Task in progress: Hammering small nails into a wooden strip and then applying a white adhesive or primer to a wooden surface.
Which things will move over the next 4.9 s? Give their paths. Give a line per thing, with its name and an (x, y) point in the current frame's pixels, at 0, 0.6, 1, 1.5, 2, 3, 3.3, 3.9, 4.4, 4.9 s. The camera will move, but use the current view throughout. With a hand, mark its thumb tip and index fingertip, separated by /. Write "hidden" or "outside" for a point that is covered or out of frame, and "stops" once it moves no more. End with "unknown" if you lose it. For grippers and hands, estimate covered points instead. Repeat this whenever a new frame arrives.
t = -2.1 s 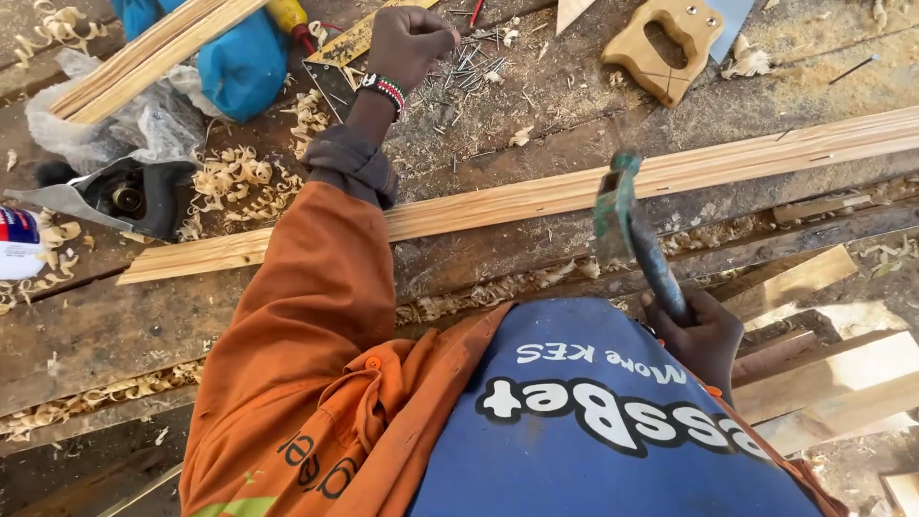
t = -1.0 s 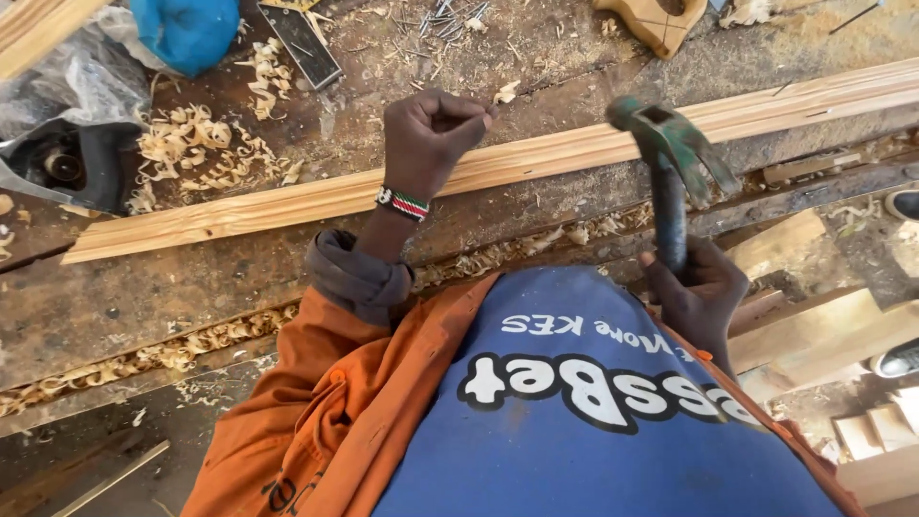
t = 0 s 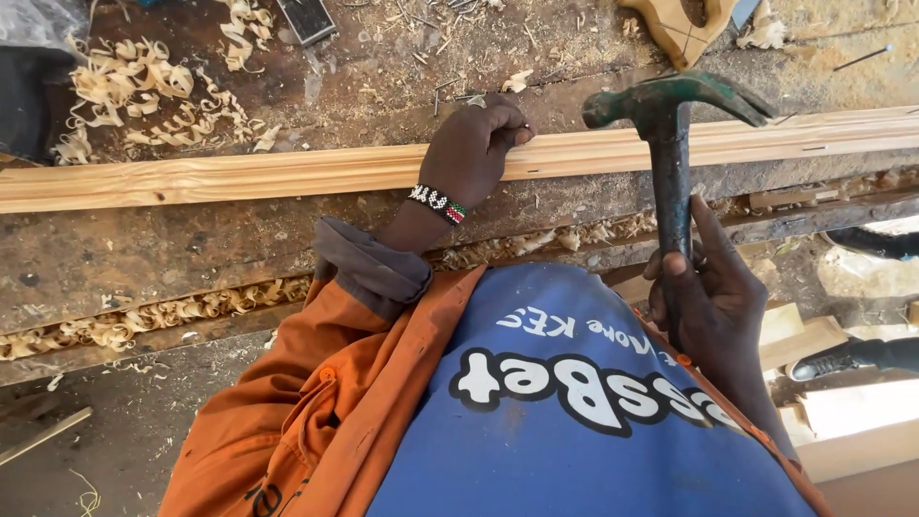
green claw hammer: (671, 165) (647, 141) (646, 142) (619, 162) (633, 140) (668, 119) (646, 130) (644, 158) (682, 167) (689, 169)
left hand: (525, 130)/(529, 136) (513, 139)/(527, 136) (509, 140)/(521, 139) (517, 146)/(531, 137) (507, 187)/(490, 141) (508, 197)/(472, 95) (509, 200)/(476, 92) (462, 125)/(462, 115) (453, 98)/(427, 125) (430, 104)/(427, 86)
right hand: (672, 258)/(698, 199) (676, 241)/(686, 178) (675, 241)/(683, 180) (653, 243)/(658, 186) (671, 227)/(676, 170) (690, 224)/(706, 162) (681, 220)/(690, 160) (629, 241)/(640, 233) (657, 250)/(653, 232) (667, 251)/(661, 234)

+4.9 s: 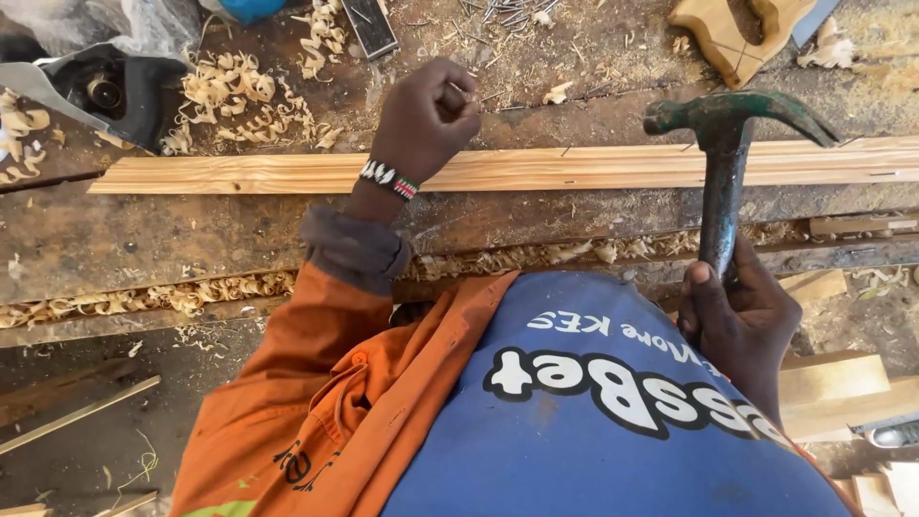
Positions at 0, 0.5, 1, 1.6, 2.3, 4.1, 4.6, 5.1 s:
green claw hammer: (724, 180) (697, 192) (602, 229) (546, 243) (541, 273) (461, 245) (465, 225) (481, 231)
small steel nail: (462, 89) (400, 157) (377, 170) (370, 197) (407, 212) hidden hidden hidden
left hand: (473, 112)/(472, 95) (390, 157)/(398, 149) (370, 183)/(369, 158) (364, 194)/(365, 189) (375, 206)/(400, 210) unknown
right hand: (696, 261)/(693, 245) (676, 274)/(674, 257) (592, 294)/(599, 312) (540, 321)/(546, 337) (554, 353)/(573, 296) (484, 327)/(491, 283) (495, 310)/(493, 274) (497, 315)/(496, 282)

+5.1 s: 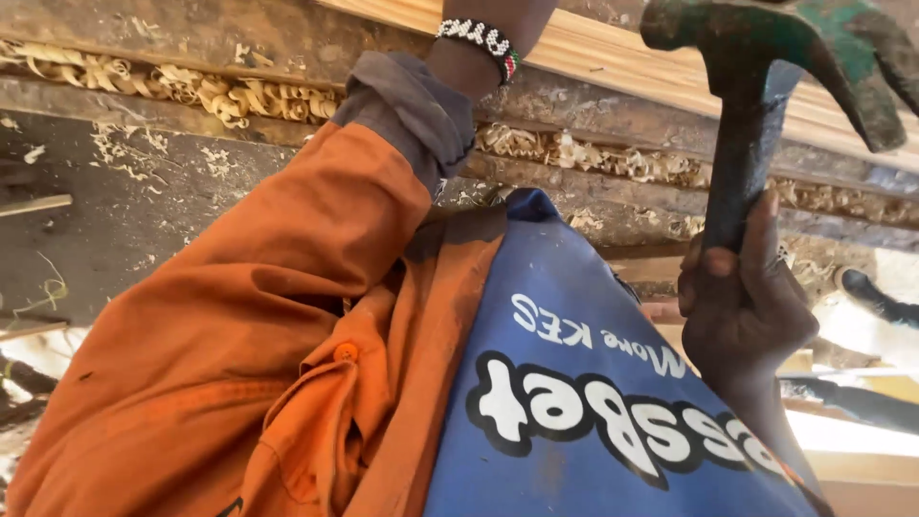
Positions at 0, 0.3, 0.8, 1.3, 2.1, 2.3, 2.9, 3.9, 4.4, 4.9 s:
green claw hammer: (750, 126) (707, 153) (768, 245) (788, 279) (803, 173) (783, 118) (753, 27) (710, 40) (717, 41) (734, 31)
small steel nail: hidden hidden hidden hidden (583, 5) (585, 11) (590, 23) stops
left hand: (502, 7)/outside outside outside outside (583, 2)/(588, 3) (575, 7)/(581, 7) (568, 17)/(580, 16) (564, 16)/(582, 23) (578, 18)/(581, 24) (577, 16)/(577, 32)
right hand: (713, 236)/(748, 197) (693, 254)/(723, 214) (729, 325)/(759, 295) (747, 351)/(776, 322) (762, 265)/(808, 220) (753, 227)/(798, 177) (758, 161)/(786, 90) (732, 158)/(750, 94) (743, 153)/(763, 85) (764, 162)/(790, 88)

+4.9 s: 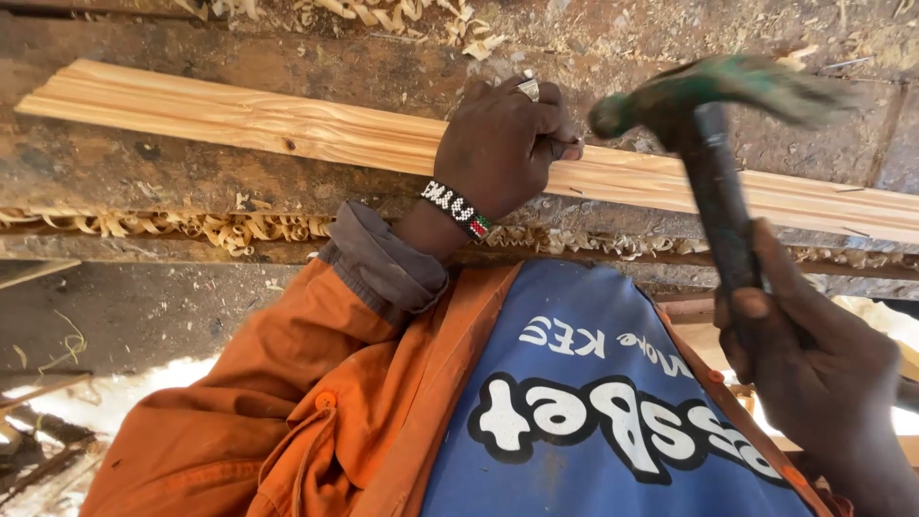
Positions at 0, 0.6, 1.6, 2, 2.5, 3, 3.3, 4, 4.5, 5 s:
green claw hammer: (711, 172) (811, 161) (754, 195) (895, 243) (831, 254) (828, 247) (836, 255) (725, 274) (627, 275) (550, 257)
small steel nail: (577, 144) (607, 135) (607, 135) (607, 135) (607, 135) (607, 135) (607, 135) (607, 135) hidden hidden
small steel nail: hidden hidden hidden hidden hidden hidden hidden (447, 143) (429, 160) (417, 164)
left hand: (563, 138)/(564, 152) (505, 85)/(538, 65) (564, 77)/(547, 40) (758, 30)/(716, 62) (694, 57)/(695, 43) (678, 24)/(698, 23) (705, 31)/(718, 21) (437, 146)/(448, 133) (409, 150)/(428, 161) (398, 155)/(410, 161)
right hand: (744, 300)/(765, 229) (825, 280)/(803, 262) (735, 300)/(739, 259) (821, 327)/(815, 288) (771, 332)/(758, 320) (777, 330)/(762, 305) (780, 338)/(767, 307) (687, 364)/(673, 366) (609, 372)/(608, 331) (556, 363)/(586, 286)

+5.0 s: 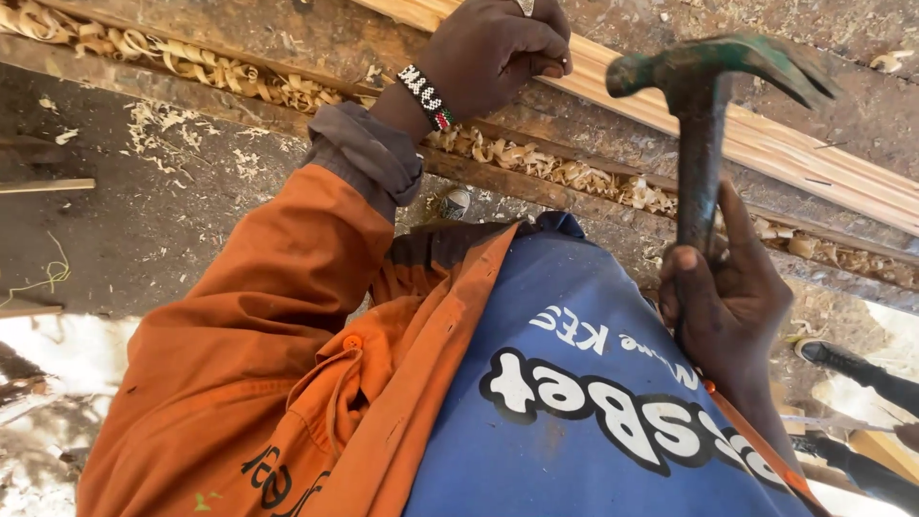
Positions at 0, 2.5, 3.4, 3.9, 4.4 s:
green claw hammer: (701, 146) (668, 118) (827, 235) (860, 249) (829, 217)
left hand: (554, 49)/(559, 63) outside outside outside outside
right hand: (685, 253)/(723, 187) (658, 225)/(694, 179) (789, 314)/(802, 279) (828, 317)/(840, 292) (807, 293)/(815, 263)

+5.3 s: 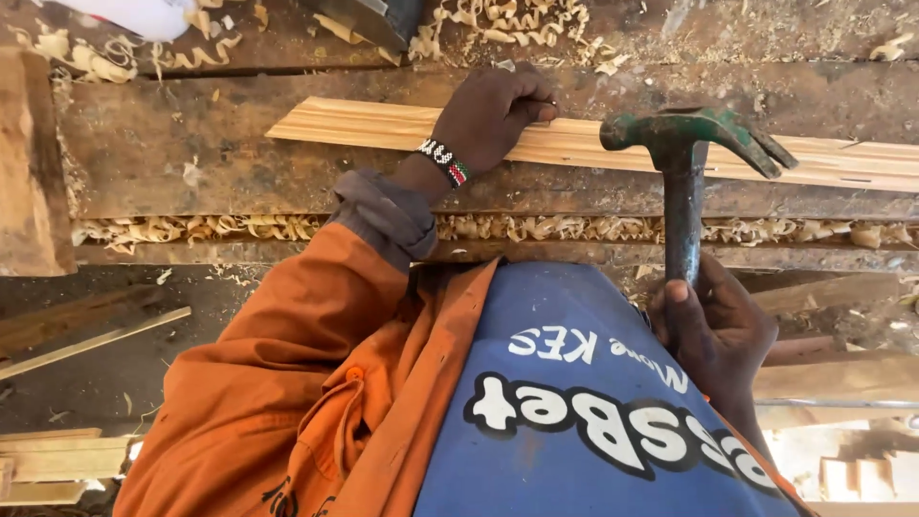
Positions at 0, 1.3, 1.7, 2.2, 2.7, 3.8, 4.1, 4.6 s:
green claw hammer: (684, 198) (646, 134) (659, 120) (663, 113) (689, 110) (695, 144) (677, 141) (680, 116)
left hand: (550, 106)/(540, 119) (540, 116)/(552, 115) (540, 115)/(560, 113) (481, 103)/(506, 59) (493, 59)/(497, 35) (553, 108)/(556, 115) (555, 113)/(554, 119) (545, 116)/(552, 122)
right hand: (678, 281)/(665, 261) (676, 233)/(687, 173) (688, 219)/(703, 158) (691, 224)/(696, 165) (713, 211)/(728, 155) (707, 236)/(727, 181) (697, 230)/(713, 177) (702, 220)/(715, 158)

